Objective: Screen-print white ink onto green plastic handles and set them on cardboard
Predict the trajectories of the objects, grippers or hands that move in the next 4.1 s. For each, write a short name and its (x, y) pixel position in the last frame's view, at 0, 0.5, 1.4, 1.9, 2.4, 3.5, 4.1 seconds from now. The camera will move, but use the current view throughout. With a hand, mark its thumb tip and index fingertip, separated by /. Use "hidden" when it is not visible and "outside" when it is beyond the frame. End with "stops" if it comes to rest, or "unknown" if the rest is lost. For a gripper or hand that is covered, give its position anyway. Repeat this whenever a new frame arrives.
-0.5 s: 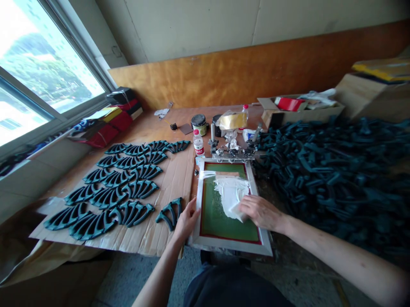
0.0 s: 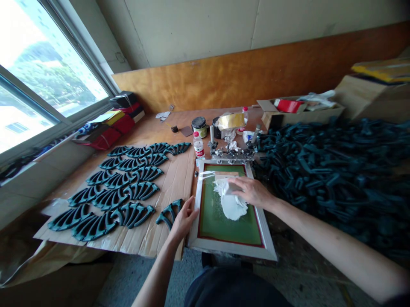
screen-printing frame with yellow edge: (229, 206) (244, 142) (239, 144) (243, 142) (229, 207) (237, 185) (232, 149)
clear squeegee: (232, 185) hidden hidden hidden (233, 179) (236, 145) (236, 145)
green plastic handle: hidden (238, 204) hidden hidden (162, 230) stops
green plastic handle: hidden hidden (286, 215) (236, 204) hidden hidden (206, 225)
left hand: (198, 208)/(194, 198) (179, 148)/(193, 151) unknown
right hand: (234, 194)/(227, 185) (248, 194)/(255, 196) (294, 216)/(279, 209) (244, 205)/(233, 202) (237, 183)/(234, 175) (257, 159)/(258, 155) (221, 222)/(222, 225)

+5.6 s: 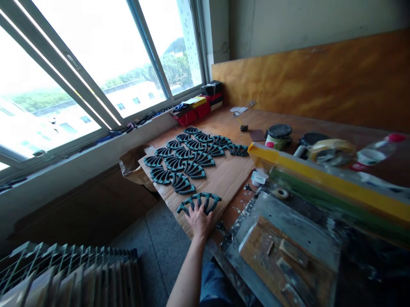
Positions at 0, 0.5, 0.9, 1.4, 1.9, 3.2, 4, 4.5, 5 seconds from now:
screen-printing frame with yellow edge: (330, 192) (330, 192) (330, 192) (330, 192) (357, 201) (274, 251) (355, 199) (339, 192) (339, 192)
clear squeegee: (337, 190) (337, 190) (337, 190) (337, 190) hidden (289, 268) hidden hidden hidden
bunch of green plastic handles: (208, 201) (242, 160) (236, 162) stops
green plastic handle: (192, 204) (231, 157) (229, 155) hidden hidden hidden hidden hidden hidden
green plastic handle: (186, 207) (227, 157) (225, 155) hidden hidden hidden hidden hidden hidden
green plastic handle: (181, 210) (222, 157) (221, 155) hidden hidden hidden hidden hidden hidden
green plastic handle: hidden hidden hidden outside (286, 258) hidden (286, 256) (244, 225) (217, 205)
left hand: (211, 210)/(205, 203) (243, 170)/(239, 165) unknown

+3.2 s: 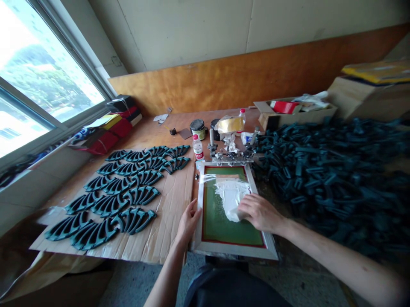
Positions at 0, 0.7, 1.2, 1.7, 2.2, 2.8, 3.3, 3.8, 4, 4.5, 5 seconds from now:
screen-printing frame with yellow edge: (231, 207) (240, 147) (235, 148) (235, 148) (246, 146) (231, 207) (230, 208) (236, 200) (242, 157) (233, 147) (233, 147)
clear squeegee: (240, 210) hidden hidden hidden hidden (233, 183) (237, 209) (234, 167) stops
green plastic handle: hidden (237, 205) (208, 208) (181, 210) stops
green plastic handle: hidden hidden hidden (303, 178) (236, 206) hidden hidden hidden (240, 206) (211, 219) (174, 214)
left hand: (201, 208)/(197, 200) (191, 167)/(198, 167) unknown
right hand: (240, 211)/(235, 209) (244, 204)/(247, 205) (303, 187)/(297, 184) (306, 179)/(301, 175) (242, 209)/(231, 206) (237, 187)/(232, 181) (247, 209)/(239, 210) (251, 161)/(250, 152) (251, 186)/(257, 188) (232, 219)/(233, 221) (287, 188)/(290, 189)

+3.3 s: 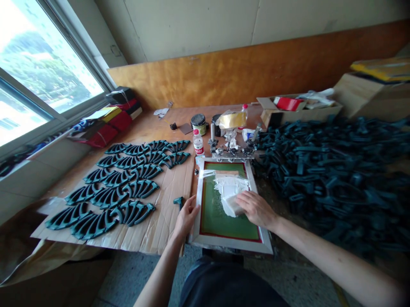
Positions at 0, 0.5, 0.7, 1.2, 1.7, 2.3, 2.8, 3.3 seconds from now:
screen-printing frame with yellow edge: (229, 203) (235, 196) (244, 153) (234, 143) (234, 143) (240, 175) (229, 203) (229, 203)
clear squeegee: (236, 205) (234, 162) (234, 162) (234, 162) (234, 162) (234, 162) (233, 186) (238, 208)
green plastic handle: hidden hidden (239, 201) (210, 213) (173, 208) stops
green plastic handle: hidden hidden hidden hidden (293, 184) (236, 202) hidden hidden
left hand: (199, 205)/(196, 197) (186, 183)/(195, 186) (179, 149)/(193, 154) (214, 210)/(218, 217) (179, 206)/(179, 215) (180, 162)/(196, 169) (201, 207)/(196, 197) (200, 206)/(197, 197)
right hand: (246, 205)/(237, 206) (252, 157)/(251, 148) (251, 183)/(257, 185) (231, 214)/(231, 216) (287, 186)/(289, 187) (252, 201)/(243, 196) (238, 190)/(234, 192) (245, 209)/(237, 210)

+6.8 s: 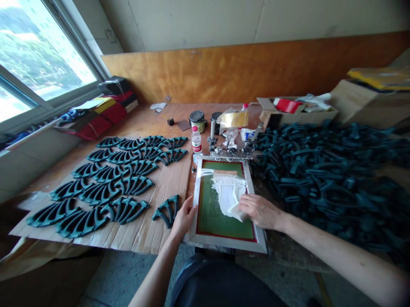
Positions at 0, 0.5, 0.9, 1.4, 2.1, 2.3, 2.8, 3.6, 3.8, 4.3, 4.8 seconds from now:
screen-printing frame with yellow edge: (225, 202) (227, 202) (252, 158) (262, 139) (262, 139) (262, 139) (230, 203) (227, 202) (227, 203) (252, 144) (244, 141)
clear squeegee: (240, 207) (238, 181) (239, 140) (239, 140) (239, 140) (239, 140) (239, 140) (237, 214) (234, 190) hidden hidden
green plastic handle: hidden hidden (237, 202) (205, 213) (159, 218) (158, 220) (156, 226) stops
green plastic handle: hidden hidden hidden hidden (251, 190) (231, 203) hidden hidden hidden (236, 201) (200, 218)
left hand: (197, 205)/(194, 197) (197, 204)/(192, 194) (181, 150)/(192, 154) (207, 210)/(212, 216) (166, 210)/(166, 221) (179, 160)/(186, 162) (194, 202)/(194, 195) (196, 208)/(193, 198) (196, 207)/(192, 196) (181, 144)/(194, 149) (204, 217)/(209, 223)
right hand: (243, 207)/(240, 212) (233, 190)/(227, 181) (253, 181)/(255, 182) (226, 212)/(224, 213) (250, 192)/(249, 187) (234, 205)/(228, 202) (256, 180)/(255, 174) (243, 210)/(234, 211) (235, 196)/(228, 188) (246, 191)/(250, 191) (229, 212)/(230, 213)

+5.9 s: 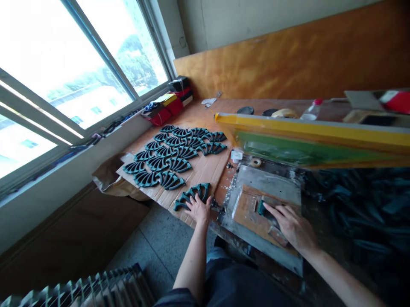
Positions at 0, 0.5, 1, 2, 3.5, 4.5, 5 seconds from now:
screen-printing frame with yellow edge: (304, 143) (304, 143) (304, 143) (261, 207) (296, 161) (282, 143) (297, 147)
green plastic handle: (206, 190) (209, 183) (214, 161) (218, 164) (218, 164) (218, 164) hidden
green plastic handle: (200, 192) (202, 183) (209, 160) (212, 163) (212, 163) (212, 163) hidden
green plastic handle: (193, 194) (196, 183) (205, 160) (207, 162) (207, 162) (207, 162) hidden
green plastic handle: (186, 199) (189, 183) (199, 159) (203, 161) (203, 161) (203, 161) hidden
green plastic handle: (181, 205) (182, 185) (193, 159) (198, 162) (198, 162) (198, 162) hidden
green plastic handle: hidden hidden hidden hidden hidden (348, 220) (263, 206)
left hand: (208, 197)/(196, 195) (206, 192)/(200, 186) (213, 169)/(208, 164) (222, 184)/(224, 181) (216, 138)/(230, 145) unknown
right hand: (280, 217)/(264, 204) (276, 213)/(264, 203) (277, 215)/(264, 203) (315, 187)/(316, 178) (294, 199)/(299, 201) (344, 222)/(345, 215) (254, 214)/(257, 201)

